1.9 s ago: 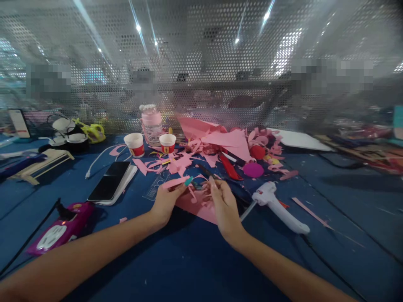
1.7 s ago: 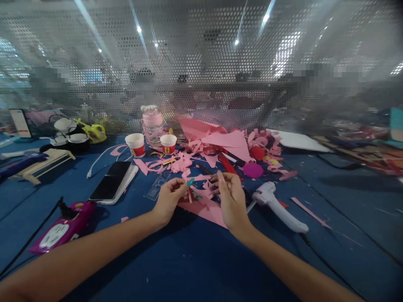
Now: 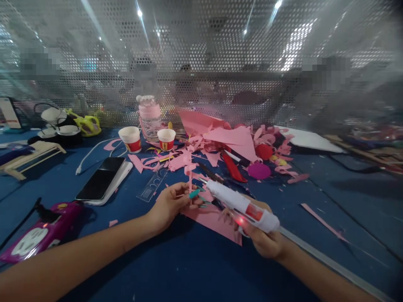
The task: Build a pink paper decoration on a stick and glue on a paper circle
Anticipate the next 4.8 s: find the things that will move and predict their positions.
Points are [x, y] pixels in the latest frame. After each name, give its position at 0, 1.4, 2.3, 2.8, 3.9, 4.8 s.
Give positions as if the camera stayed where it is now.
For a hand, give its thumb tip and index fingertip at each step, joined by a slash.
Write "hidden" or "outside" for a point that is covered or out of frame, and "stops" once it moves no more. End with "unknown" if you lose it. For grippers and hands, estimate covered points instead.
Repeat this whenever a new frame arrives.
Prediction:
white hot glue gun: [242, 207] [232, 206] [233, 206] [233, 209] [233, 203] [314, 209]
right hand: [236, 216]/[227, 210] [226, 215]/[228, 222] [228, 217]/[230, 222] [227, 218]/[229, 224] [233, 213]/[226, 199] [304, 219]/[320, 214]

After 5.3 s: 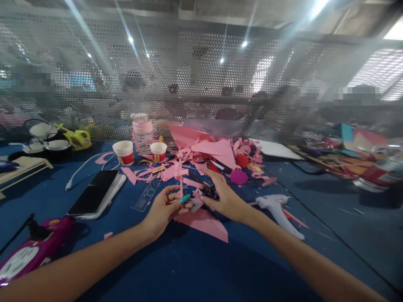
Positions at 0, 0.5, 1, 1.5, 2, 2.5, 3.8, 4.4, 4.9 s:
pink paper spiral on a stick: [181, 179] [179, 180] [181, 180] [183, 182] [184, 185] stops
left hand: [188, 200]/[179, 189] [185, 197]/[178, 188] [188, 198]/[178, 190] [189, 202]/[179, 191] [191, 206]/[180, 191] [192, 208]/[177, 197] [193, 208]/[180, 195] [193, 209]/[180, 198] [192, 204]/[183, 194]
right hand: [202, 196]/[200, 173] [208, 184]/[209, 196] [210, 186]/[217, 199] [204, 190]/[202, 195] [202, 191]/[199, 200] [199, 192]/[198, 202] [201, 193]/[195, 201] [200, 196]/[196, 206] [217, 188]/[196, 198]

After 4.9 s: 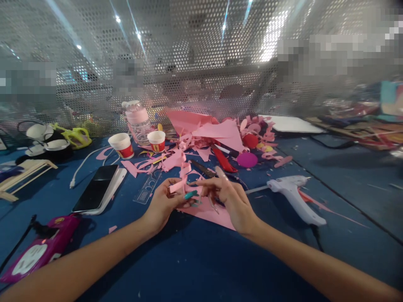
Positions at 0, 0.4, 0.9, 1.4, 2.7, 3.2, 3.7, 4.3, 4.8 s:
pink paper spiral on a stick: [184, 174] [181, 172] [190, 175] [200, 171] [184, 184] stops
left hand: [193, 194]/[184, 183] [191, 193]/[180, 191] [196, 201]/[190, 183] [184, 186]/[173, 170] [192, 197]/[185, 175] [183, 189]/[183, 174] [189, 194]/[181, 181] [189, 193]/[177, 183] [189, 192]/[176, 185]
right hand: [219, 176]/[196, 188] [199, 185]/[200, 185] [189, 200]/[188, 191] [194, 189]/[197, 197] [182, 213]/[181, 208] [183, 206]/[182, 203] [184, 207]/[183, 204] [182, 209]/[183, 206] [182, 207]/[183, 207]

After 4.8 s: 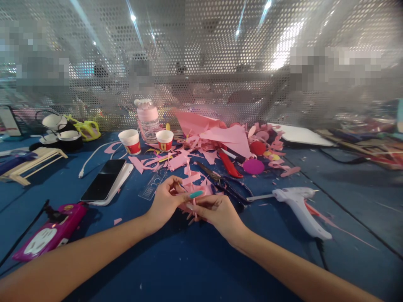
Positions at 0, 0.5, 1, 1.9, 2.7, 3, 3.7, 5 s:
pink paper spiral on a stick: [191, 184] [192, 184] [193, 184] [192, 187] [191, 188] [191, 189] [194, 185] [204, 173]
left hand: [195, 193]/[183, 185] [196, 195]/[192, 181] [195, 195]/[194, 189] [185, 181]/[190, 181] [186, 183]/[190, 185] [188, 182]/[190, 187] [187, 183]/[189, 180] [197, 193]/[198, 177]
right hand: [189, 207]/[189, 207] [191, 207]/[190, 207] [190, 207]/[190, 207] [191, 206]/[187, 204] [189, 207]/[189, 208] [190, 206]/[191, 208] [191, 202]/[189, 202] [200, 192]/[194, 191]

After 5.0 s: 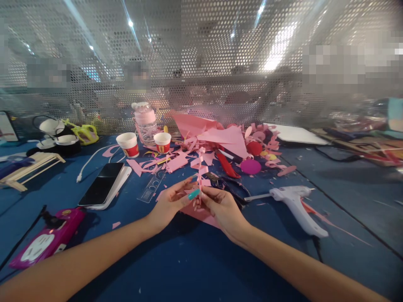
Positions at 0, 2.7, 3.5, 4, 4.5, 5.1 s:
pink paper spiral on a stick: [201, 174] [185, 172] [190, 173] stops
white hot glue gun: [292, 198] hidden [229, 195] stops
left hand: [195, 195]/[195, 179] [194, 189]/[195, 196] [198, 195]/[198, 202] stops

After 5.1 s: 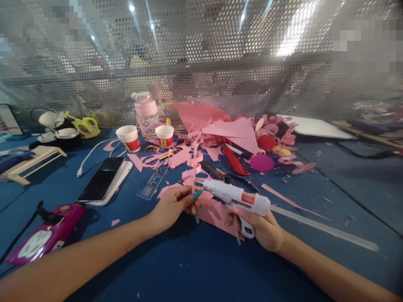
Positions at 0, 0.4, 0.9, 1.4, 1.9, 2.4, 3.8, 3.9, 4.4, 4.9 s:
pink paper spiral on a stick: [194, 169] [195, 169] [193, 169] [187, 170] [188, 170] [190, 172] [198, 176] [199, 176] [199, 175] [202, 179]
white hot glue gun: [237, 197] [239, 197] [236, 198] [257, 190] [249, 176] [256, 177] stops
left hand: [202, 193]/[202, 201] [202, 195]/[203, 201] [201, 192]/[201, 199] [197, 189]/[198, 192] [197, 190]/[199, 196] [200, 195]/[202, 198] [205, 202]/[203, 208] [204, 202]/[202, 208] [204, 202]/[205, 209] [207, 205]/[204, 212]
right hand: [234, 207]/[231, 212] [236, 207]/[231, 210] [233, 207]/[231, 216] [248, 200]/[259, 203] [267, 189]/[257, 181] [229, 178]/[223, 165] [229, 181]/[217, 187] [231, 188]/[218, 188] [221, 198]/[218, 191] [215, 194]/[219, 193]

